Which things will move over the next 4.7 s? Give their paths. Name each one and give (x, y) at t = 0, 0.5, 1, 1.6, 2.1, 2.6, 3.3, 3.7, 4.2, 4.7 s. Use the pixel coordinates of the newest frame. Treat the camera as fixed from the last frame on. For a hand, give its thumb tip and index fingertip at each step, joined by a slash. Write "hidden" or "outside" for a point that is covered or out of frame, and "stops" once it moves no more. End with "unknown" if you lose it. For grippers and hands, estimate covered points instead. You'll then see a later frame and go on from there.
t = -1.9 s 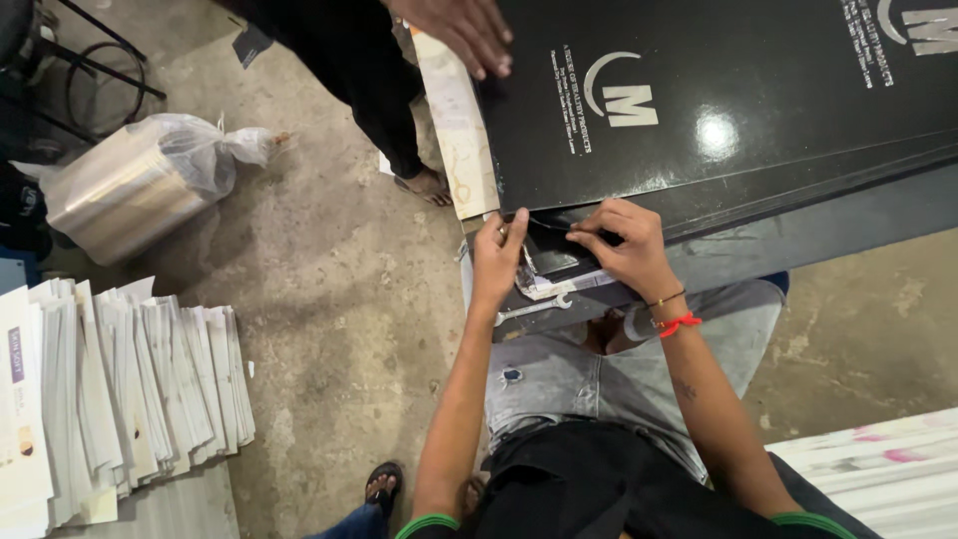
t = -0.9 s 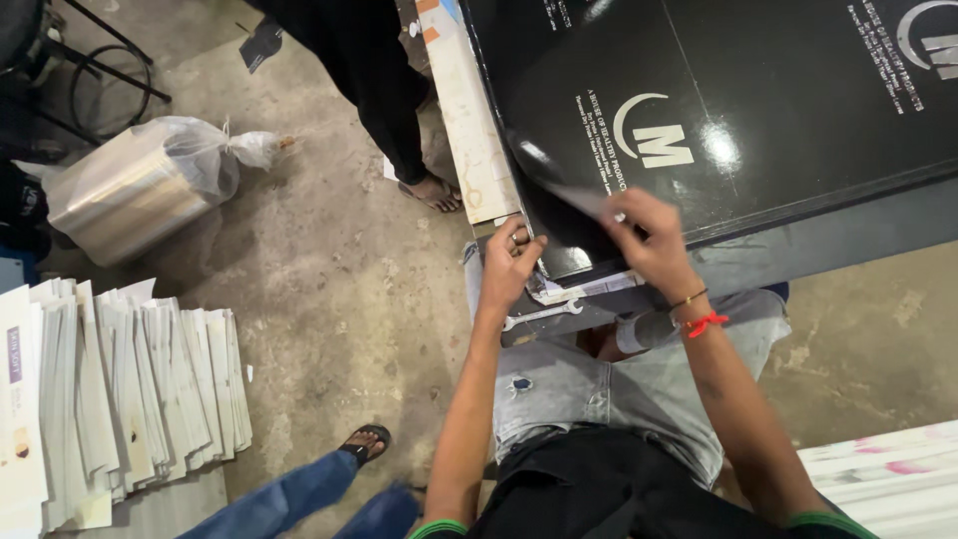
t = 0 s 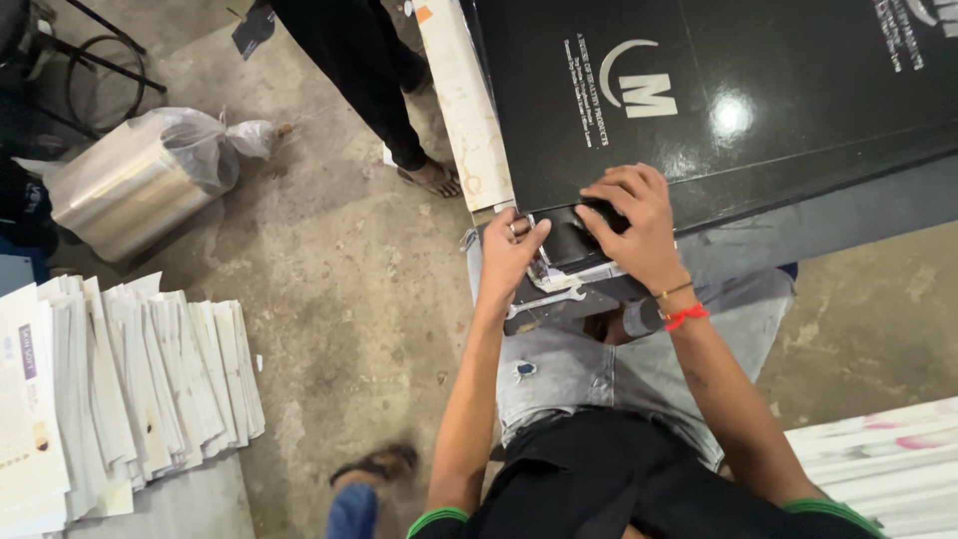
glossy black printed sheet: (718, 87) (686, 111) (686, 111) hidden hidden hidden hidden hidden hidden hidden
glossy black printed sheet: hidden (711, 182) (700, 172) (702, 141) (685, 137) (666, 122) (666, 122) (666, 122) hidden hidden
glossy black printed sheet: hidden hidden hidden hidden hidden (686, 197) (689, 192) (686, 177) (696, 131) (664, 126)
right hand: (578, 213)/(585, 194) (575, 257)/(581, 213) (571, 251)/(577, 203) (602, 184)/(613, 191) (546, 188)/(541, 161) (577, 254)/(575, 205) (580, 229)/(573, 210) (591, 216)/(582, 199) (659, 148)/(665, 171) (579, 230)/(577, 193)

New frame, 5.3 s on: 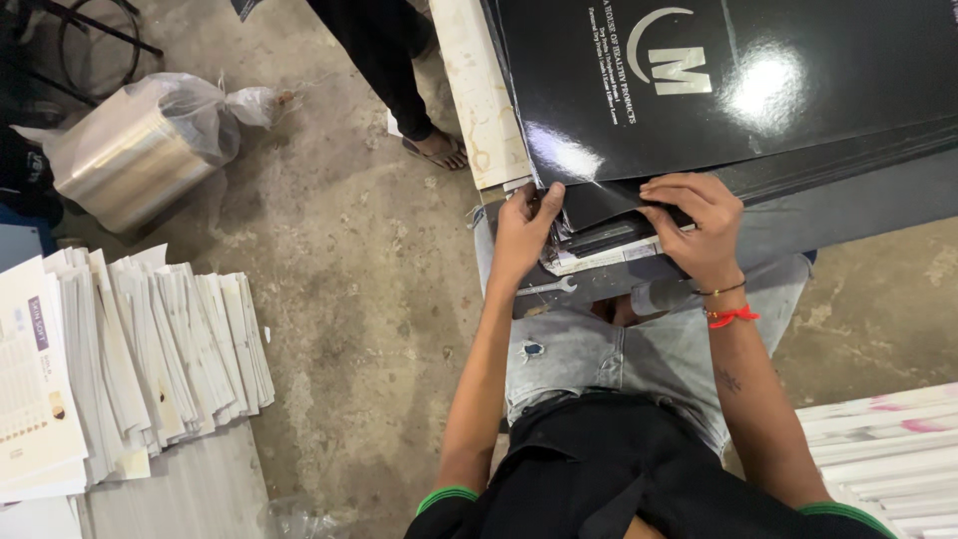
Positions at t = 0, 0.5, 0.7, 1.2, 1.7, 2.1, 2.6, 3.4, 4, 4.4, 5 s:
glossy black printed sheet: (644, 192) (643, 187) (732, 153) (727, 90) (733, 83) (778, 36) (741, 70) (724, 64) hidden hidden hidden
glossy black printed sheet: hidden hidden hidden hidden hidden hidden hidden (712, 180) (700, 140) (765, 102) (681, 86)
left hand: (559, 187)/(559, 184) (546, 188)/(552, 205) (543, 187)/(548, 210) (549, 180)/(548, 204) (556, 194)/(545, 215) (557, 196)/(543, 213) (559, 208)/(560, 189) (549, 187)/(546, 210) (558, 185)/(545, 212) (554, 191)/(548, 206) (558, 184)/(541, 218)
right hand: (646, 205)/(649, 194) (641, 207)/(646, 195) (639, 206)/(645, 194) (637, 205)/(642, 194) (645, 192)/(646, 178) (753, 99)/(746, 106) (610, 201)/(595, 174) (597, 222)/(603, 188) (565, 203)/(584, 164) (668, 60)/(676, 55) (591, 165)/(599, 136)

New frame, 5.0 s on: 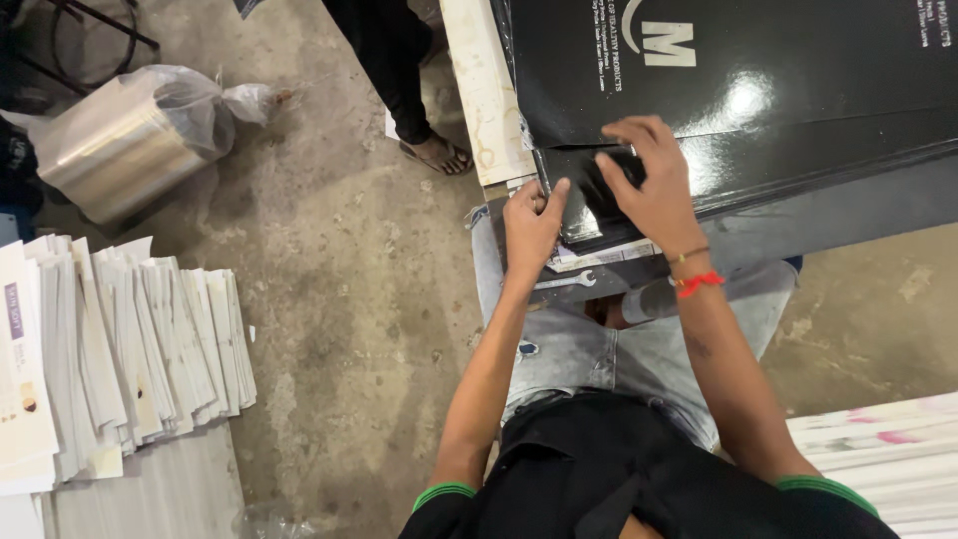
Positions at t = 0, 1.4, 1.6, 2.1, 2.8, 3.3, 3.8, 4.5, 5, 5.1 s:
glossy black printed sheet: hidden (727, 158) (728, 156) (735, 156) (749, 145) (736, 157) (729, 134) (761, 80) (721, 96) (712, 96)
left hand: (564, 182)/(545, 215) (572, 218)/(561, 177) (566, 218)/(566, 182) (564, 216)/(562, 185) (564, 216)/(564, 185) (565, 198)/(563, 189) (566, 192)/(563, 193) (566, 196)/(554, 206) stops
right hand: (600, 163)/(608, 135) (599, 180)/(601, 160) (591, 189)/(599, 161) (610, 174)/(614, 169) (706, 133)/(677, 144) (606, 183)/(612, 184) (597, 204)/(593, 181) (643, 145)/(613, 101) (574, 185)/(574, 159) (589, 198)/(593, 177)

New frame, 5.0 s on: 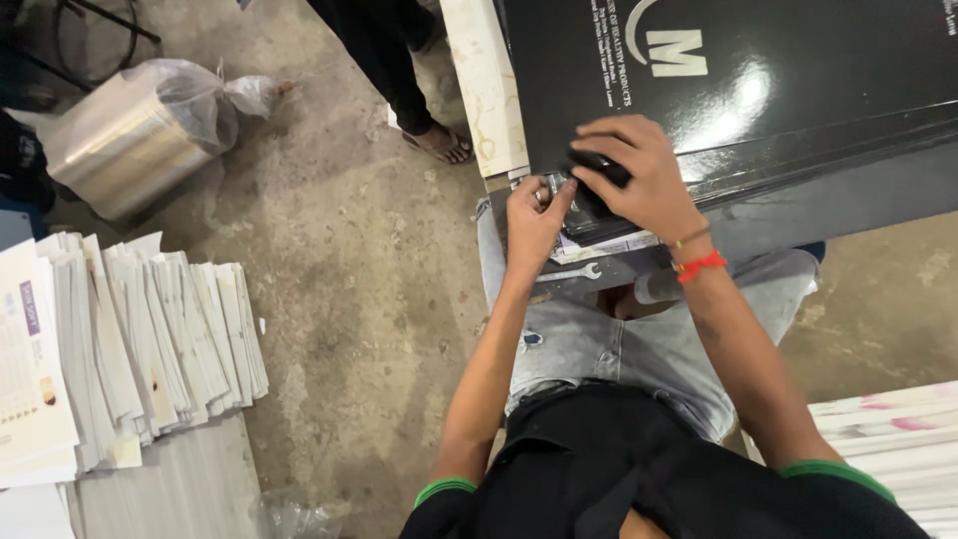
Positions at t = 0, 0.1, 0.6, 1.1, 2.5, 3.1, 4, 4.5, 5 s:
glossy black printed sheet: hidden hidden (731, 158) (736, 140) (730, 76) (730, 85) (730, 85) hidden hidden
glossy black printed sheet: hidden hidden hidden hidden hidden (737, 159) (739, 154) (757, 91) (724, 79)
left hand: (571, 184)/(566, 188) (571, 183)/(565, 190) (559, 176)/(563, 194) (549, 173)/(563, 186) (577, 195)/(570, 181) (583, 184)/(568, 193) (563, 194)/(565, 191) (568, 197)/(564, 192) (571, 198)/(562, 195)
right hand: (581, 174)/(581, 147) (597, 187)/(601, 165) (582, 221)/(605, 168) (613, 169)/(622, 174) (583, 169)/(568, 144) (610, 211)/(615, 172) (623, 181)/(626, 176) (722, 101)/(726, 141) (581, 156)/(569, 148)

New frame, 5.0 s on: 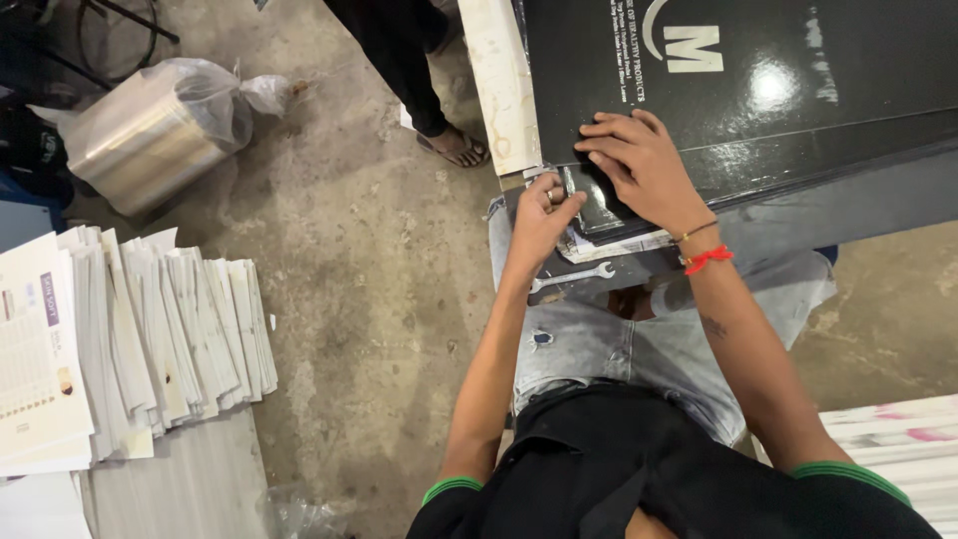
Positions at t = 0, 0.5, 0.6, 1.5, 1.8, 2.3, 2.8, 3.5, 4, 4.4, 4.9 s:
glossy black printed sheet: hidden (751, 158) (747, 157) (745, 144) (749, 101) (756, 87) (740, 93) (740, 93) (740, 93) hidden hidden
glossy black printed sheet: hidden hidden hidden hidden hidden hidden (741, 170) (750, 165) (750, 156) (744, 126) (793, 99)
left hand: (584, 196)/(574, 193) (587, 188)/(568, 202) (586, 188)/(573, 198) (580, 187)/(573, 196) (580, 197)/(575, 192) (583, 191)/(573, 194) (583, 188)/(571, 196) (587, 230)/(582, 179) (587, 230)/(582, 174) (586, 229)/(581, 176) (584, 229)/(578, 183)
right hand: (595, 153)/(583, 145) (613, 215)/(616, 176) (613, 209)/(614, 176) (627, 189)/(627, 172) (630, 181)/(621, 162) (630, 151)/(605, 129) (609, 227)/(611, 190) (614, 231)/(610, 180) (611, 231)/(610, 173) (619, 208)/(620, 183) (699, 99)/(688, 89)

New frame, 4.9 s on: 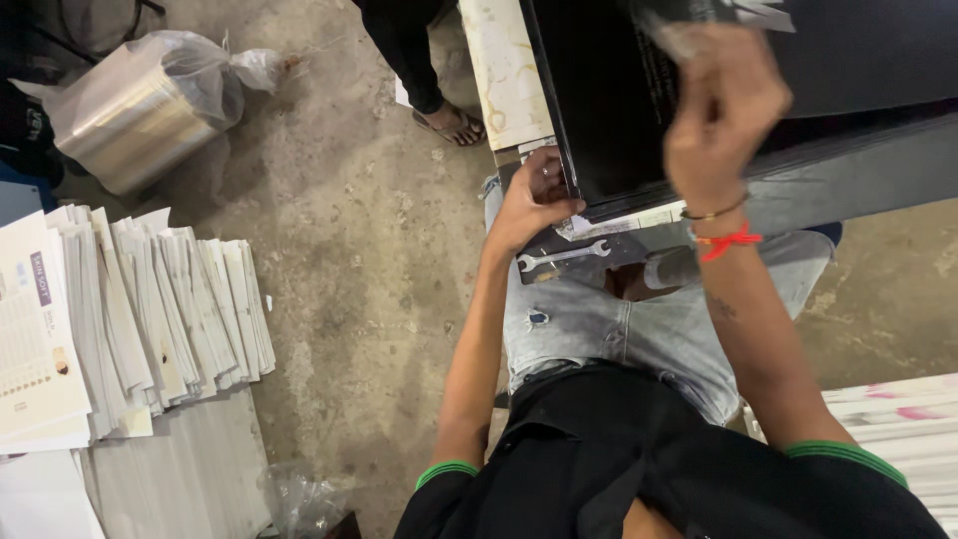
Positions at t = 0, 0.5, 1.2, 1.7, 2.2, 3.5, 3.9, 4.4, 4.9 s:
glossy black printed sheet: (801, 57) (746, 70) (731, 59) (731, 59) hidden hidden hidden hidden hidden
glossy black printed sheet: hidden hidden (744, 143) (745, 119) (771, 84) (731, 75) (731, 75) hidden hidden
glossy black printed sheet: hidden hidden hidden hidden hidden (741, 152) (740, 146) (743, 96) (806, 64)
left hand: (579, 207)/(572, 160) (580, 184)/(576, 163) (578, 171)/(573, 160) (584, 161)/(568, 170) (571, 154)/(564, 172) (586, 191)/(579, 158) stops
right hand: (698, 66)/(687, 54) (611, 151)/(608, 140) (614, 183)/(616, 170) (619, 168)/(628, 162) (687, 89)/(706, 132) (603, 195)/(605, 157) (630, 154)/(625, 142) (623, 183)/(625, 158) (714, 86)/(710, 49)

